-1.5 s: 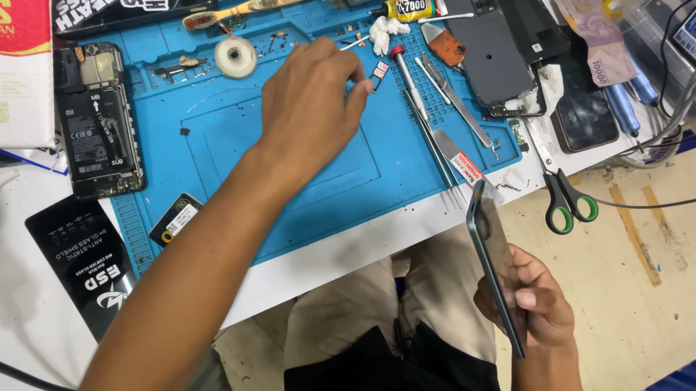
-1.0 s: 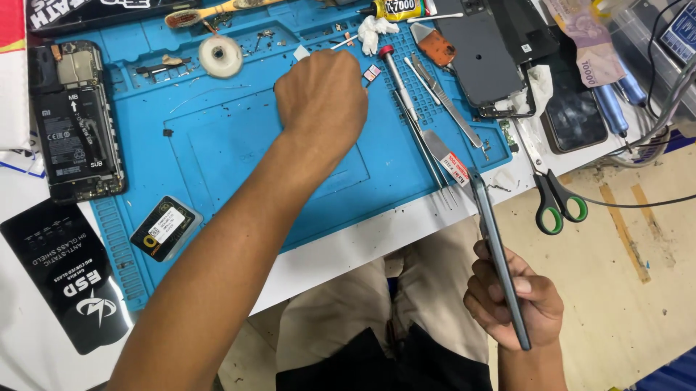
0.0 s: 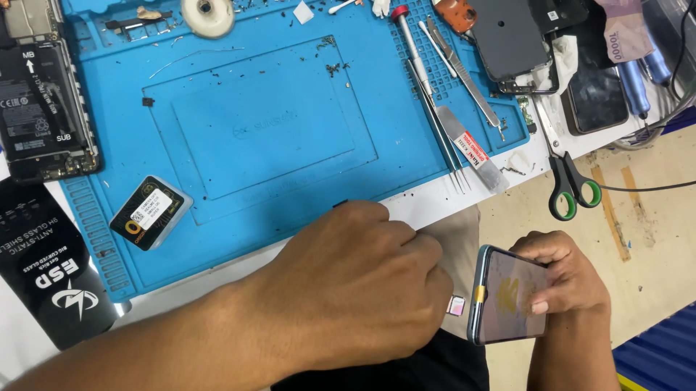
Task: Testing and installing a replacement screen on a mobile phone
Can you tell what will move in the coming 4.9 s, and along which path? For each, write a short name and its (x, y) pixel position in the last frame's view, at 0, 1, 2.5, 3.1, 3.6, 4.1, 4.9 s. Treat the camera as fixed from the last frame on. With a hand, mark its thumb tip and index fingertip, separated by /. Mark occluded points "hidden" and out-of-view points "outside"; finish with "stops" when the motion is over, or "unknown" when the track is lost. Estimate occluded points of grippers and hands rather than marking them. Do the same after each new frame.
smartphone with gold-logo screen protector: (509, 295) (488, 271) (489, 255) (470, 205) (465, 201) (484, 203) (446, 203)
SIM tray with SIM cards: (454, 305) (300, 135) hidden (306, 128) stops
left hand: (416, 275)/(398, 301) (283, 150)/(275, 145) (343, 169)/(336, 136) (302, 139)/(289, 130) (302, 134)/(290, 132) (304, 136)/(293, 129) (302, 139)/(276, 137)
right hand: (535, 306)/(511, 285) (514, 294)/(499, 252) (511, 277)/(505, 239) (519, 229)/(495, 205) (501, 235)/(489, 211) (508, 260)/(472, 184) (470, 274)/(450, 185)

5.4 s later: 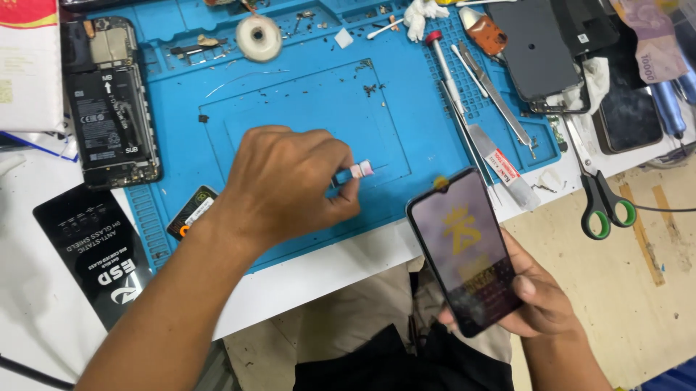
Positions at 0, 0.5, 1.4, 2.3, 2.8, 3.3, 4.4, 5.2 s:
smartphone with gold-logo screen protector: (467, 252) (511, 299) (503, 302) (513, 307) (512, 327) (522, 331) (512, 237) (516, 106)
SIM tray with SIM cards: (355, 172) (412, 283) (428, 307) (433, 315) hidden hidden hidden hidden
left hand: (343, 171)/(334, 177) (395, 281)/(379, 273) (409, 315)/(397, 297) (425, 323)/(426, 316) (442, 352)/(419, 323) (459, 360)/(437, 325) (404, 225)/(419, 227) (400, 340)/(401, 302)
right hand: (524, 283)/(470, 221) (540, 275)/(503, 288) (530, 277)/(494, 289) (542, 278)/(504, 289) (541, 292)/(493, 304) (551, 296)/(500, 307) (569, 233)/(517, 215) (557, 121)/(571, 104)

